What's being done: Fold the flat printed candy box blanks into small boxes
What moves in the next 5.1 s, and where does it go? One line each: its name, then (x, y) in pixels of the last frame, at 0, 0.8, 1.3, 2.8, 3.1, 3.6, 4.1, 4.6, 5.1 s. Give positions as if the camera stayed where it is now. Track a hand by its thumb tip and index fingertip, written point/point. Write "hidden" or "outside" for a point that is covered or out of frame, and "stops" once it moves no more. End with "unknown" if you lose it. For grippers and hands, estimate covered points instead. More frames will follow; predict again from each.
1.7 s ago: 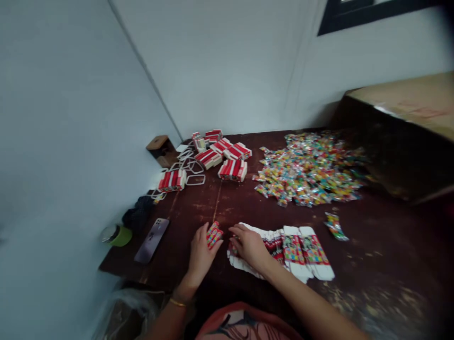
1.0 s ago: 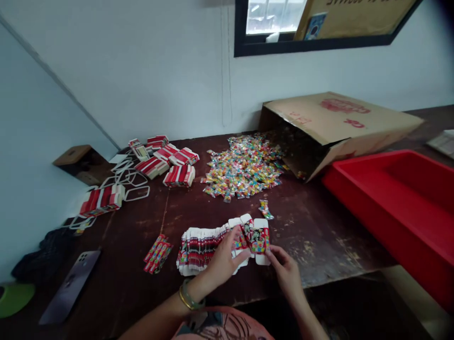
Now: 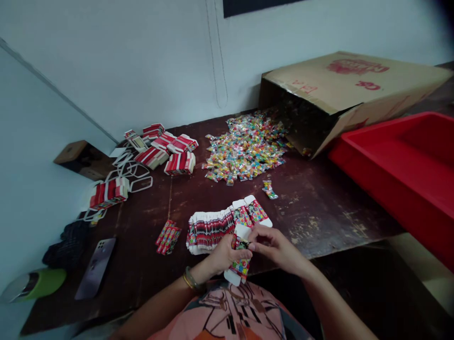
colorful printed candy box: (240, 257) (245, 274) (243, 281) (215, 286) (221, 246) (247, 252) (247, 251) (242, 252) (243, 255)
clear packet of colorful candy: (267, 186) (267, 186) (267, 186) (270, 190) (279, 210) (252, 241) (250, 242) hidden hidden
left hand: (255, 257)/(248, 250) (243, 258)/(243, 259) (242, 274)/(253, 260) (207, 291)/(218, 281) (226, 260)/(227, 248) (251, 265)/(255, 247) (255, 265)/(254, 254) (240, 237)/(252, 254) (243, 251)/(252, 245)
right hand: (249, 247)/(252, 250) (257, 265)/(255, 263) (248, 270)/(245, 261) (274, 204)/(268, 196) (289, 223)/(286, 221) (258, 243)/(256, 239) (256, 243)/(251, 237) (256, 246)/(252, 236) (249, 254)/(240, 250)

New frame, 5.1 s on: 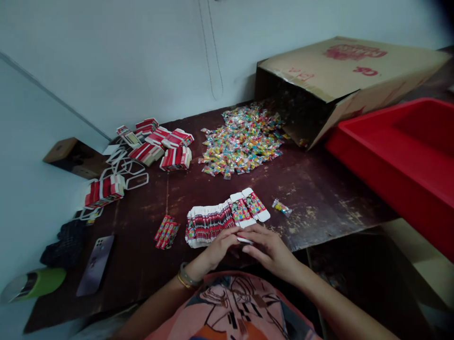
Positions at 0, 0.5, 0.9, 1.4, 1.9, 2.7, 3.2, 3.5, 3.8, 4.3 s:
colorful printed candy box: (240, 246) (232, 252) (179, 246) (173, 239) stops
colorful printed candy box: (255, 205) (255, 205) (255, 205) (255, 205) (255, 204) (239, 231) (239, 254) (234, 253) (238, 260) (228, 270)
left hand: (241, 241)/(250, 236) (235, 244)/(243, 233) (157, 236)/(157, 225) (152, 231)/(151, 222) (245, 233)/(251, 226) (242, 235)/(244, 228) (246, 273)/(249, 258) (236, 249)/(231, 242) (238, 259)/(235, 247) (226, 260)/(232, 242)
right hand: (247, 245)/(237, 241) (238, 242)/(229, 232) (189, 241)/(183, 240) (229, 215)/(227, 209) (262, 213)/(267, 205) (250, 225)/(245, 219) (242, 263)/(246, 263) (238, 249)/(239, 239) (247, 246)/(249, 248) (230, 253)/(233, 269)

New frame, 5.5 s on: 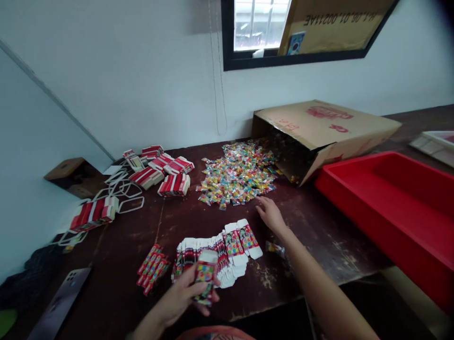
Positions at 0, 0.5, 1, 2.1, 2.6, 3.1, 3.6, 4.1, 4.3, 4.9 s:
colorful printed candy box: (204, 277) (216, 283) (234, 275) (234, 285) (224, 287) (194, 292) (157, 292) hidden hidden hidden
bunch of folded red candy boxes: (152, 268) (152, 268) (152, 268) (152, 268) (152, 268) (152, 268) (149, 288) (132, 296) (142, 303) (146, 315)
clear packet of colorful candy: hidden (255, 209) (240, 262) hidden hidden hidden hidden hidden hidden hidden
left hand: (210, 287)/(215, 275) (222, 283)/(224, 276) (238, 290)/(237, 266) (232, 273)/(240, 282) (224, 291)/(234, 276) (183, 289)/(188, 279) (152, 294)/(144, 271) (137, 322)/(120, 285) (143, 333)/(122, 290) (163, 330)/(132, 292)
right hand: (259, 208)/(256, 200) (261, 212)/(261, 210) (241, 264)/(242, 264) (235, 279)/(231, 269) (228, 277)/(221, 273) (198, 295)/(190, 291) (169, 282)/(163, 268) (151, 314)/(141, 264) (145, 320)/(125, 283) (158, 332)/(137, 287)

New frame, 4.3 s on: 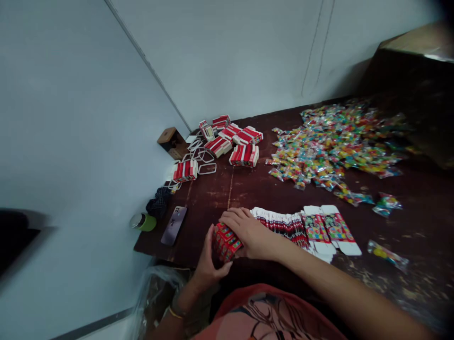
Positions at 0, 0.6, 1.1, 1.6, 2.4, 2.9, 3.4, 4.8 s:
colorful printed candy box: (339, 230) (339, 230) (339, 230) (339, 230) (339, 230) (339, 230) (332, 221) (322, 280)
bunch of folded red candy boxes: (227, 241) (227, 249) (221, 238) (287, 250) (386, 286) outside hidden hidden
left hand: (228, 260)/(212, 226) (240, 265)/(216, 230) (230, 245)/(213, 222) (285, 262)/(273, 229) (372, 302)/(389, 263) outside/(440, 309) (330, 277)/(335, 256) (341, 300)/(340, 288)
right hand: (233, 254)/(217, 223) (238, 265)/(221, 228) (237, 253)/(228, 231) (286, 261)/(290, 226) (395, 290)/(397, 264) outside (339, 237)/(332, 222) (332, 279)/(337, 284)

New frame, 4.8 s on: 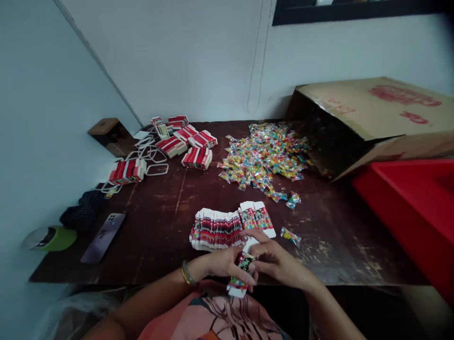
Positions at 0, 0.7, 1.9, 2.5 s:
colorful printed candy box: (243, 268) (250, 282) (237, 286) (237, 285)
left hand: (253, 282)/(255, 272) (250, 278)/(250, 271) (239, 281)/(246, 272) (241, 283)/(248, 274)
right hand: (248, 266)/(252, 269) (261, 269)/(260, 271) (245, 272)/(237, 266) (246, 276)/(236, 267)

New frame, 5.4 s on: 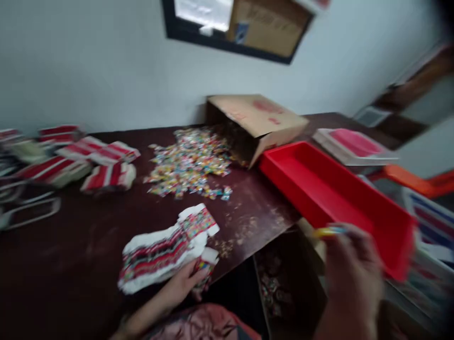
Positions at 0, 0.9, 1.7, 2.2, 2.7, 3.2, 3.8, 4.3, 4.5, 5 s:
colorful printed candy box: (206, 220) (206, 220) (206, 220) (206, 220) (198, 237) (192, 286) (194, 278) (204, 281) (197, 287) (199, 301)
clear packet of colorful candy: (328, 231) (210, 243) hidden hidden hidden hidden hidden hidden hidden hidden
left hand: (210, 272)/(210, 272) (191, 254)/(208, 268) (207, 269)/(212, 263) (198, 265)/(204, 260) (186, 267)/(198, 256) (204, 294)/(206, 292) (210, 268)/(207, 267) (217, 294)/(216, 276) (205, 274)/(202, 267) (198, 289)/(202, 281)
right hand: (322, 237)/(316, 229) (216, 254)/(211, 247) (207, 267)/(200, 261) (248, 243)/(245, 241) (216, 243)/(207, 238) (198, 275)/(202, 275) (200, 263)/(197, 270) (208, 286)/(209, 289) (205, 273)/(203, 274) (205, 295)/(204, 288)

